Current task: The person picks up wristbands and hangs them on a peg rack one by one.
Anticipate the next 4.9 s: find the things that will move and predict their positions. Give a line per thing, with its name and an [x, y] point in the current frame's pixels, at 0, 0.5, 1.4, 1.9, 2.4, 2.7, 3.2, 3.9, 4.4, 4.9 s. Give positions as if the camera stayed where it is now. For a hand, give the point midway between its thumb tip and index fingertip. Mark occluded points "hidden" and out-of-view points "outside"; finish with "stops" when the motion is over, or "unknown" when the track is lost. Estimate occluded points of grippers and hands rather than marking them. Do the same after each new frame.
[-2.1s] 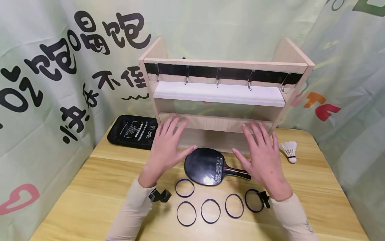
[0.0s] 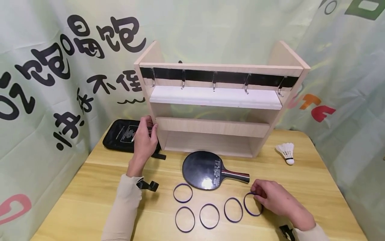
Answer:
blue silicone wristband: [253, 204] [254, 205] [252, 192] [259, 163] [267, 139] [274, 128] [280, 115] [278, 101] [275, 104] [276, 104]
right hand: [257, 197] [257, 198] [261, 187] [272, 162] [284, 141] [292, 129] [300, 112] [296, 94] [291, 98] [294, 116]

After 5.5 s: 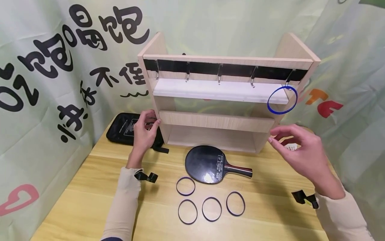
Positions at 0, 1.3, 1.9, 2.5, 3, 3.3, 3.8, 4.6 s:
blue silicone wristband: [235, 204] [235, 204] [235, 204] [236, 203] [236, 206] [237, 207] [236, 207] [237, 190]
right hand: [275, 139] [244, 181] [239, 191] [240, 197] [240, 198] [239, 199] [238, 199] [243, 184]

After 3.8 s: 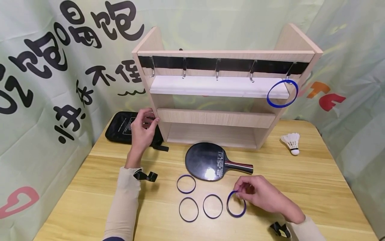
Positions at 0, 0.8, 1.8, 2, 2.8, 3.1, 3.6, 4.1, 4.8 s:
blue silicone wristband: [236, 204] [237, 188] [231, 155] [230, 148] [246, 93] [250, 85] [251, 85] [250, 90] [248, 91]
right hand: [239, 196] [243, 182] [244, 145] [244, 138] [263, 82] [265, 72] [263, 75] [263, 84] [270, 110]

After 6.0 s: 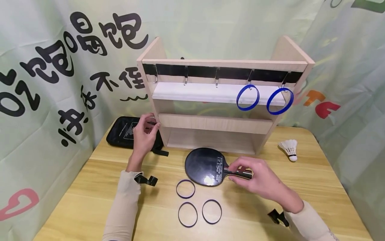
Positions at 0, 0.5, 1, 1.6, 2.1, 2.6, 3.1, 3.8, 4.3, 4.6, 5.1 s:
blue silicone wristband: [212, 212] [212, 212] [212, 212] [212, 212] [212, 212] [213, 210] [213, 213] [211, 191] [209, 158] [206, 134] [203, 104]
right hand: [233, 177] [223, 190] [221, 200] [221, 205] [220, 206] [221, 203] [222, 206] [223, 193] [221, 161] [218, 139] [216, 111]

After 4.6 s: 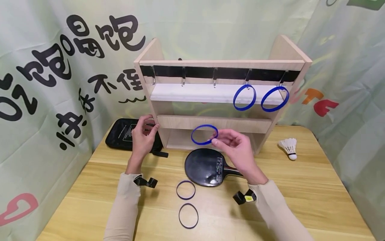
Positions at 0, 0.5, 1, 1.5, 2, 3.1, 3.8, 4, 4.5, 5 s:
blue silicone wristband: [205, 135] [201, 105] [214, 94] [213, 97] [213, 97] [214, 96] stops
right hand: [217, 139] [214, 112] [223, 103] [220, 109] [219, 110] [219, 107] [212, 138] [201, 153] [189, 176] [192, 205]

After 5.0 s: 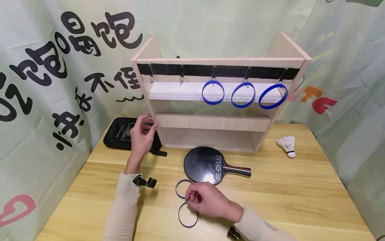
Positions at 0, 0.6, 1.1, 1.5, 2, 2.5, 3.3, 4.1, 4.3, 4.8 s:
blue silicone wristband: [188, 215] [189, 218] [183, 205] [180, 189] [180, 155] [181, 123] [180, 96] [179, 94] stops
right hand: [191, 204] [193, 207] [193, 203] [191, 190] [192, 161] [191, 133] [184, 108] [179, 107] [179, 107] [182, 108]

